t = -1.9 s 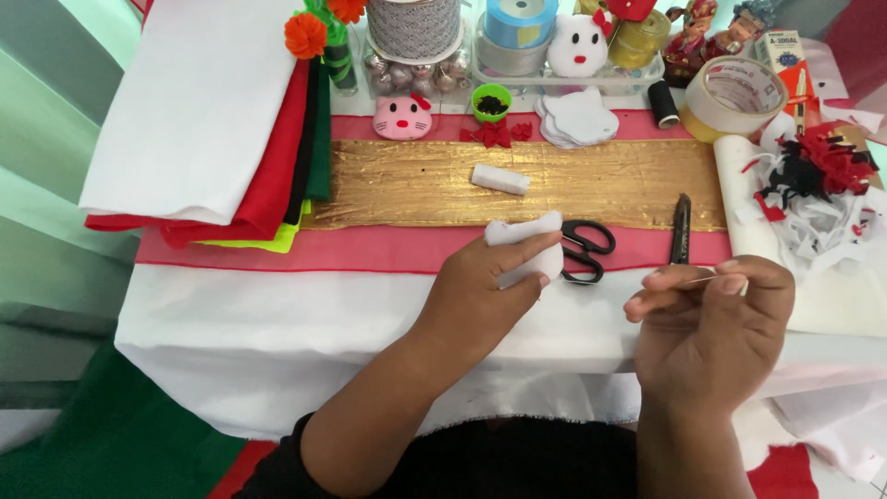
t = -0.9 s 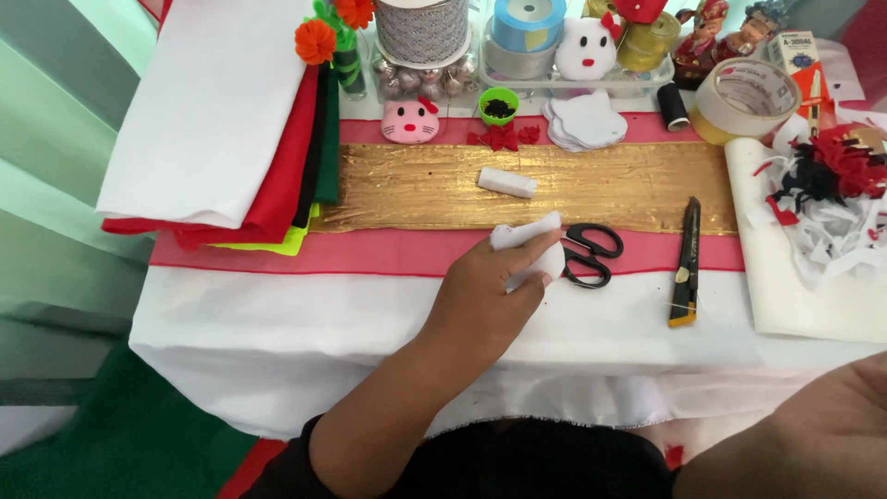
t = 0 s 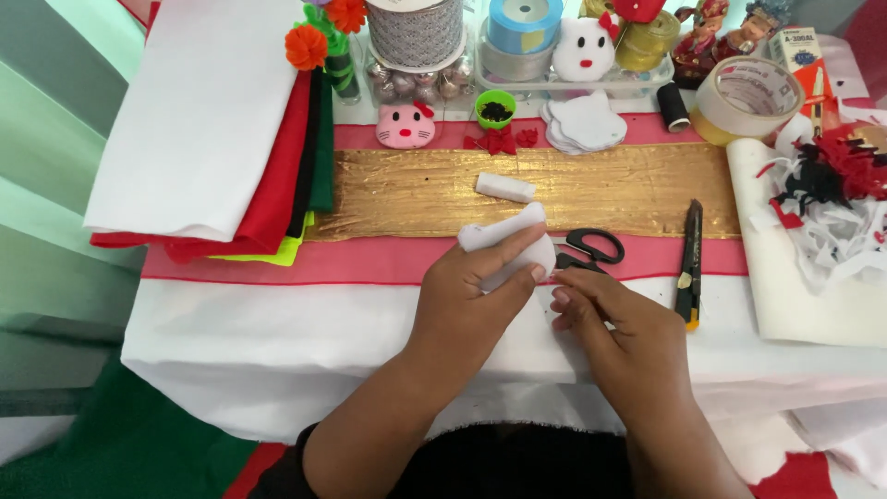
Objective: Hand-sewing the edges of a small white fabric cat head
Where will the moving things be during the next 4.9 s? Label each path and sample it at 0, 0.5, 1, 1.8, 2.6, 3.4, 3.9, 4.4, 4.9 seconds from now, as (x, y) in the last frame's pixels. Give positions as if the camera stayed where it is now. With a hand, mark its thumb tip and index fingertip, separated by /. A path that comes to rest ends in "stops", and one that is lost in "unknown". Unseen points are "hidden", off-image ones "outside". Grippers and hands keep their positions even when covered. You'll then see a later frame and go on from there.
white felt cat head: (511, 245) (520, 251) (520, 251) (524, 255) (539, 263) (532, 260) (530, 259) (521, 248) (526, 256)
left hand: (540, 272)/(539, 229) (547, 281)/(551, 235) (546, 280)/(551, 235) (547, 283)/(553, 238) (555, 297)/(567, 251) (541, 289)/(560, 244) (541, 284)/(558, 242) (538, 280)/(547, 229) (541, 287)/(555, 236)
right hand: (568, 297)/(555, 278) (567, 297)/(552, 292) (570, 300)/(555, 290) (571, 299)/(551, 295) (570, 305)/(558, 295) (879, 368)/(856, 336) outside/(858, 349) (669, 285)/(663, 279) (580, 290)/(585, 283)

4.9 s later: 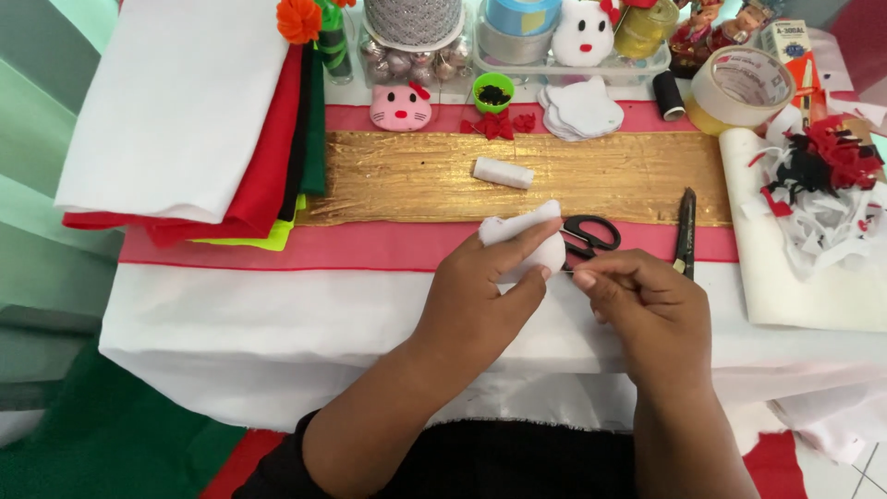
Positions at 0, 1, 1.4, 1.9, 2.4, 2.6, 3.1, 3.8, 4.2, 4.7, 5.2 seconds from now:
white felt cat head: (525, 241) (522, 242) (524, 244) (526, 245) (538, 254) (529, 253) (477, 223) (476, 213) (484, 218) (531, 241) (545, 250)
sewing needle with white thread: (567, 270) (606, 252) (565, 273) (566, 276) (594, 280) (597, 278) (594, 268) hidden hidden (579, 275) (578, 284)
left hand: (540, 273)/(555, 221) (535, 276)/(554, 219) (539, 276)/(555, 222) (544, 277)/(556, 225) (555, 288)/(571, 234) (541, 285)/(560, 231) (503, 246)/(499, 190) (523, 252)/(491, 173) (527, 257)/(503, 178) (558, 293)/(557, 213) (560, 308)/(572, 228)
right hand: (578, 276)/(582, 269) (621, 256)/(615, 254) (571, 278)/(565, 266) (577, 281)/(575, 272) (613, 292)/(602, 282) (618, 285)/(610, 281) (618, 273)/(618, 271) (560, 327)/(554, 335) (565, 340)/(547, 339) (589, 281)/(577, 269) (587, 289)/(576, 285)

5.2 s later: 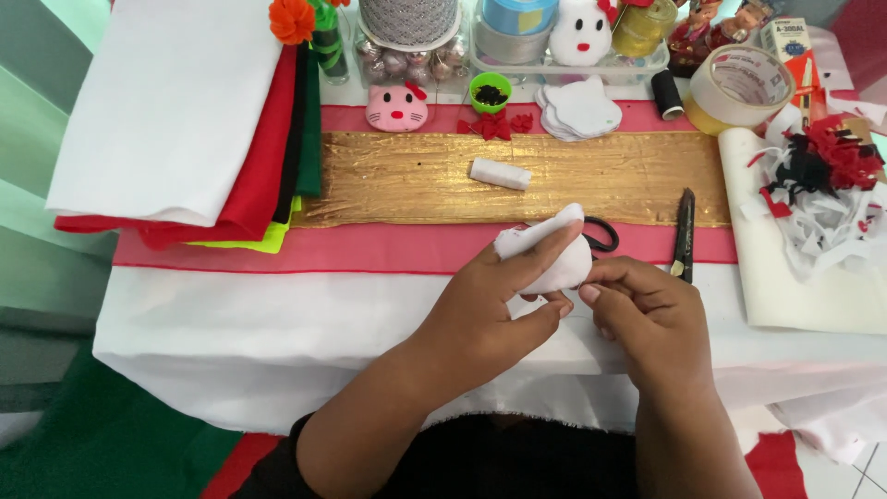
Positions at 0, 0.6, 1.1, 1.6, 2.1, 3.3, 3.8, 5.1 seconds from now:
white felt cat head: (546, 251) (542, 248) (536, 246) (535, 247) (534, 250) (539, 244) (534, 238) (506, 238)
sewing needle with white thread: (579, 286) (565, 289) (563, 284) (568, 281) (576, 281) (568, 282) (558, 284) (593, 279)
left hand: (562, 309)/(574, 229) (561, 300)/(568, 226) (559, 294)/(561, 221) (554, 297)/(561, 220) (535, 298)/(562, 224) (537, 300)/(564, 210) (536, 304)/(556, 199) (538, 263)/(530, 207)
right hand: (588, 290)/(577, 286) (576, 292)/(571, 289) (574, 286)/(570, 287) (579, 285)/(571, 289) (585, 297)/(583, 303) (585, 286)/(571, 284) (569, 293)/(559, 290) (610, 284)/(598, 290)

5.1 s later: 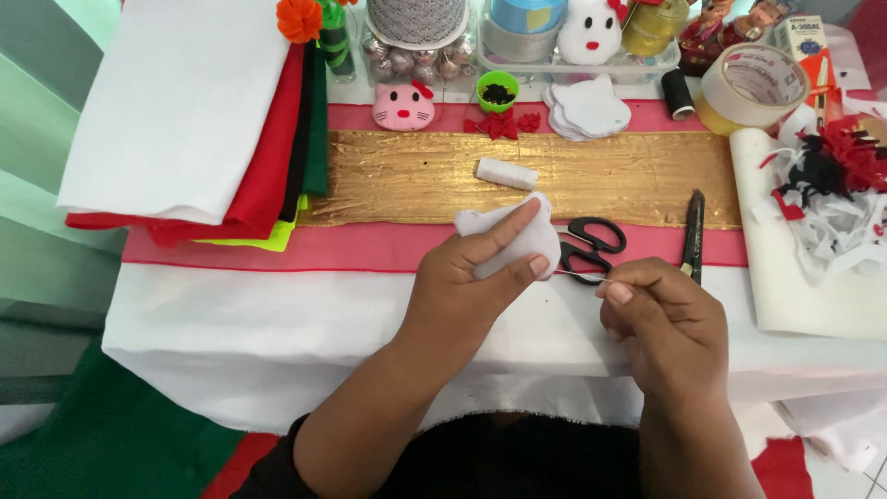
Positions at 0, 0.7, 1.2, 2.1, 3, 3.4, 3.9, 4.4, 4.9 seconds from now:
sewing needle with white thread: (599, 281) (590, 281) (574, 274) (572, 276) (556, 283) (554, 284) (555, 283) (557, 288) (559, 292)
left hand: (543, 265)/(536, 208) (545, 270)/(540, 212) (532, 265)/(549, 217) (554, 275)/(558, 233) (551, 275)/(552, 223) (551, 278)/(552, 223) (549, 275)/(550, 221) (553, 280)/(557, 224) (554, 281)/(558, 229)
right hand: (616, 287)/(604, 293) (617, 281)/(600, 295) (588, 277)/(566, 258) (587, 286)/(584, 286) (571, 292)/(556, 290) (574, 292)/(557, 293) (573, 288)/(557, 292) (570, 292)/(557, 297) (566, 292)/(552, 287)

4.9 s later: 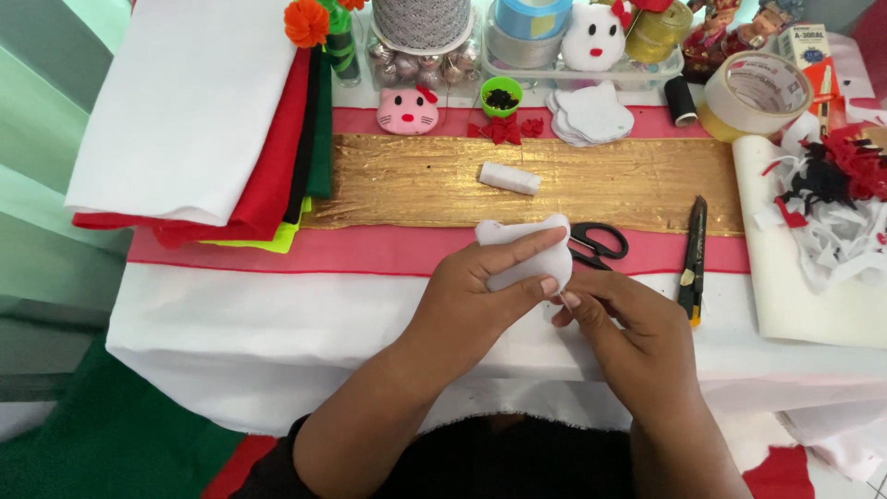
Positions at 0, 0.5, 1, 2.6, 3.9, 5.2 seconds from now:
white felt cat head: (527, 254) (516, 243) (521, 246) (538, 253) (524, 249) (547, 263)
left hand: (556, 285)/(561, 233) (544, 272)/(548, 221) (548, 276)/(554, 225) (549, 284)/(570, 234) (554, 277)/(559, 228) (565, 294)/(580, 251)
right hand: (569, 296)/(554, 291) (575, 286)/(578, 274) (563, 296)/(561, 285) outside/(881, 311) (574, 298)/(562, 286) (575, 306)/(570, 295)

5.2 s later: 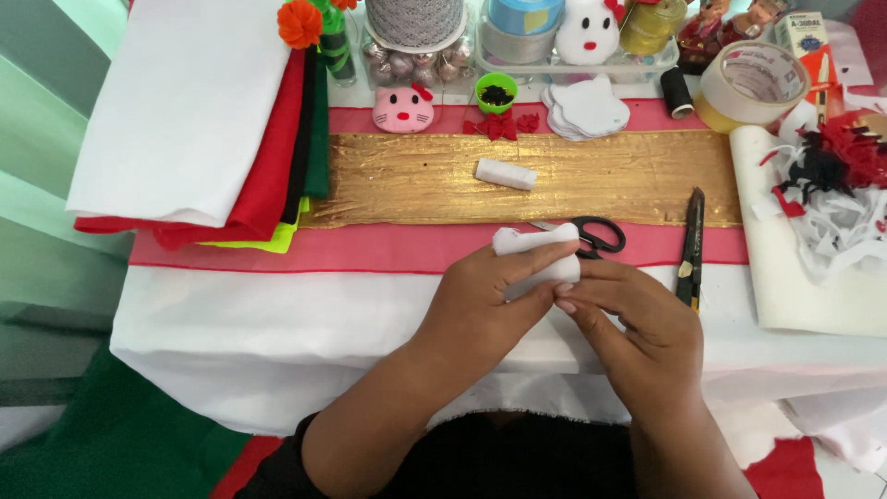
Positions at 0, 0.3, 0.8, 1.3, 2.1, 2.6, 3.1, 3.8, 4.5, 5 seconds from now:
white felt cat head: (539, 256) (528, 244) (480, 215) (485, 225) (520, 247) (524, 250) (527, 248) (533, 251) (520, 240) (479, 223)
sewing needle with white thread: hidden (671, 278) (655, 274) (592, 271) (553, 287) (554, 291) (570, 275) (570, 291) (603, 278) (627, 269)
left hand: (558, 287)/(572, 244) (546, 268)/(564, 232) (496, 240)/(518, 203) (511, 245)/(516, 202) (545, 274)/(551, 226) (549, 278)/(556, 231) (548, 277)/(559, 232) (551, 283)/(565, 237) (519, 268)/(546, 216) (493, 250)/(501, 191)
right hand: (568, 299)/(564, 288) (689, 284)/(697, 277) (656, 286)/(653, 269) (606, 279)/(597, 264) (567, 287)/(561, 287) (568, 289)/(558, 290) (589, 285)/(613, 245) (573, 303)/(593, 263) (711, 291)/(700, 281) (654, 276)/(643, 264)

